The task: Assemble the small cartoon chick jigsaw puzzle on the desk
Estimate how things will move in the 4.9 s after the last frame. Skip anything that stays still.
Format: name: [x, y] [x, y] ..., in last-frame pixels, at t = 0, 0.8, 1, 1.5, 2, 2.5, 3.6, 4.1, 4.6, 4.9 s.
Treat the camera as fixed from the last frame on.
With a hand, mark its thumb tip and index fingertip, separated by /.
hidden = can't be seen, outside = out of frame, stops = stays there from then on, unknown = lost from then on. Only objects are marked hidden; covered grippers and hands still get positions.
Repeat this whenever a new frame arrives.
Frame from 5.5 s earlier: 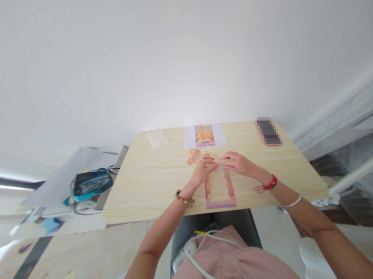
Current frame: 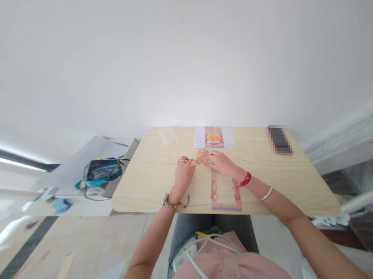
small pink jigsaw piece: hidden hidden hidden hidden hidden hidden [206, 156] [214, 156] [216, 159] [218, 160]
left hand: [193, 166]/[194, 161] [193, 167]/[195, 167] [193, 163]/[196, 160] [195, 161]/[197, 158] [198, 159]/[198, 157] [198, 159]/[201, 152] [200, 162]/[202, 159] [212, 159]/[212, 161] [215, 160]/[215, 164] [217, 162]/[218, 158]
right hand: [207, 163]/[207, 163] [207, 161]/[205, 160] [210, 158]/[207, 156] [204, 162]/[203, 161] [207, 154]/[204, 152] [221, 157]/[218, 154] [206, 159]/[208, 158] [215, 159]/[216, 157] [222, 161]/[217, 159] [222, 162]/[220, 161]

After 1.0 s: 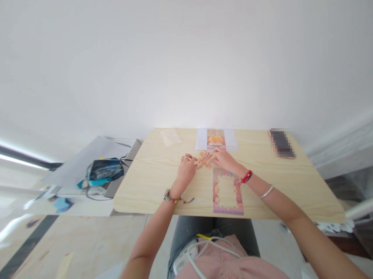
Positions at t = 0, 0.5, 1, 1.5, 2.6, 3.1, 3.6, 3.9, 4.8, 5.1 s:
small pink jigsaw piece: hidden hidden hidden hidden [207, 158] [216, 158] [218, 161] [220, 162] [226, 170] [225, 171]
left hand: [195, 165]/[198, 161] [197, 163]/[199, 160] [199, 160]/[200, 159] [200, 161]/[203, 154] [201, 164]/[204, 161] [214, 161]/[214, 163] [217, 162]/[217, 166] [219, 165]/[220, 161] [224, 173]/[225, 171] [226, 173]/[223, 170]
right hand: [212, 160]/[209, 158] [206, 164]/[205, 163] [209, 156]/[206, 154] [222, 159]/[220, 156] [208, 161]/[210, 160] [217, 161]/[218, 159] [224, 163]/[219, 161] [224, 164]/[222, 163] [230, 173]/[226, 173] [231, 175]/[226, 174]

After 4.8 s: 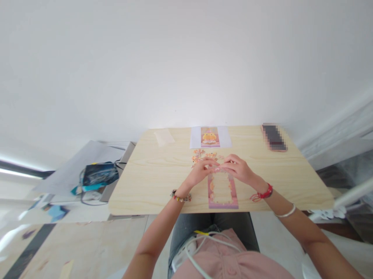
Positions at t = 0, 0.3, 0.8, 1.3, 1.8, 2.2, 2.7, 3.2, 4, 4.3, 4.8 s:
left hand: [218, 170]/[219, 167] [219, 170]/[217, 166] [219, 173]/[219, 169] [216, 170]/[218, 166] [219, 176]/[220, 173] [218, 174]/[220, 173] [218, 174]/[220, 173] [217, 177]/[221, 176] [192, 169]/[194, 167] [194, 165]/[194, 163] [192, 163]/[193, 160]
right hand: [224, 169]/[220, 169] [224, 171]/[220, 170] [223, 174]/[218, 167] [219, 174]/[220, 170] [223, 175]/[221, 174] [222, 176]/[221, 173] [221, 176]/[221, 176] [222, 175]/[223, 178] [203, 162]/[204, 162] [203, 157]/[203, 156] [198, 156]/[200, 153]

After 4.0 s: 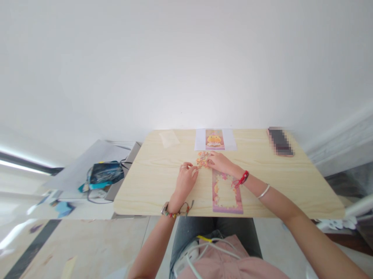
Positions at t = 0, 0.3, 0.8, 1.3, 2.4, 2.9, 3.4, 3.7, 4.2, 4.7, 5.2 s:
small pink and white jigsaw piece: hidden hidden hidden [205, 155] hidden [212, 163] [217, 163] [224, 163] [222, 165] [221, 164] [229, 176]
left hand: [196, 171]/[198, 169] [198, 167]/[198, 164] [197, 165]/[197, 161] [189, 160]/[190, 157] [204, 159]/[205, 155] [209, 164]/[213, 161] [211, 163]/[214, 157] [220, 169]/[218, 163] [219, 171]/[220, 167] [218, 171]/[220, 168] [226, 177]/[227, 176]
right hand: [207, 164]/[208, 164] [208, 159]/[207, 159] [202, 158]/[204, 155] [205, 160]/[202, 158] unknown

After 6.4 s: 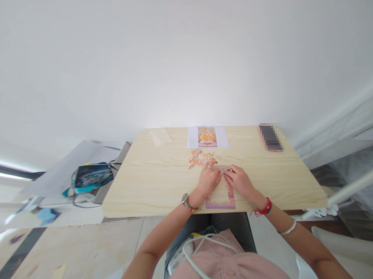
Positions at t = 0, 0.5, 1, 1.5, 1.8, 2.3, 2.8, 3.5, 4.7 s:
small dusky pink jigsaw piece: hidden hidden hidden hidden hidden hidden [198, 154] [201, 153] [209, 164]
left hand: [219, 173]/[220, 174] [219, 174]/[220, 176] [220, 175]/[221, 176] [203, 178]/[205, 172] [206, 177]/[207, 174] [204, 175]/[205, 168] [192, 159]/[191, 158] [201, 158]/[199, 156] [208, 166]/[207, 164]
right hand: [225, 175]/[224, 178] [225, 175]/[223, 178] [225, 176]/[223, 178] [228, 172]/[224, 170] [227, 172]/[224, 170] [228, 169]/[223, 166] [197, 157]/[197, 158] [203, 154]/[201, 156] [213, 166]/[211, 164]

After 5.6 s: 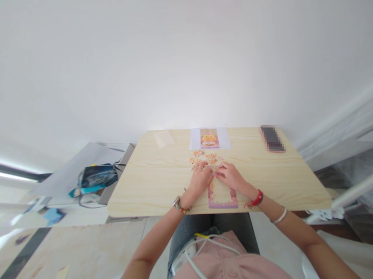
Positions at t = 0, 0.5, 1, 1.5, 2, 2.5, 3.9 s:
small orange jigsaw piece: hidden hidden hidden [216, 157] [224, 158] [222, 158] [213, 148]
left hand: [211, 175]/[212, 173] [211, 175]/[213, 176] [209, 174]/[212, 174] [188, 165]/[190, 161] stops
right hand: [217, 175]/[217, 177] [217, 176]/[216, 177] [219, 174]/[218, 176] [217, 158]/[215, 160] [225, 160]/[224, 159] [222, 159]/[222, 160] [214, 152]/[213, 152]

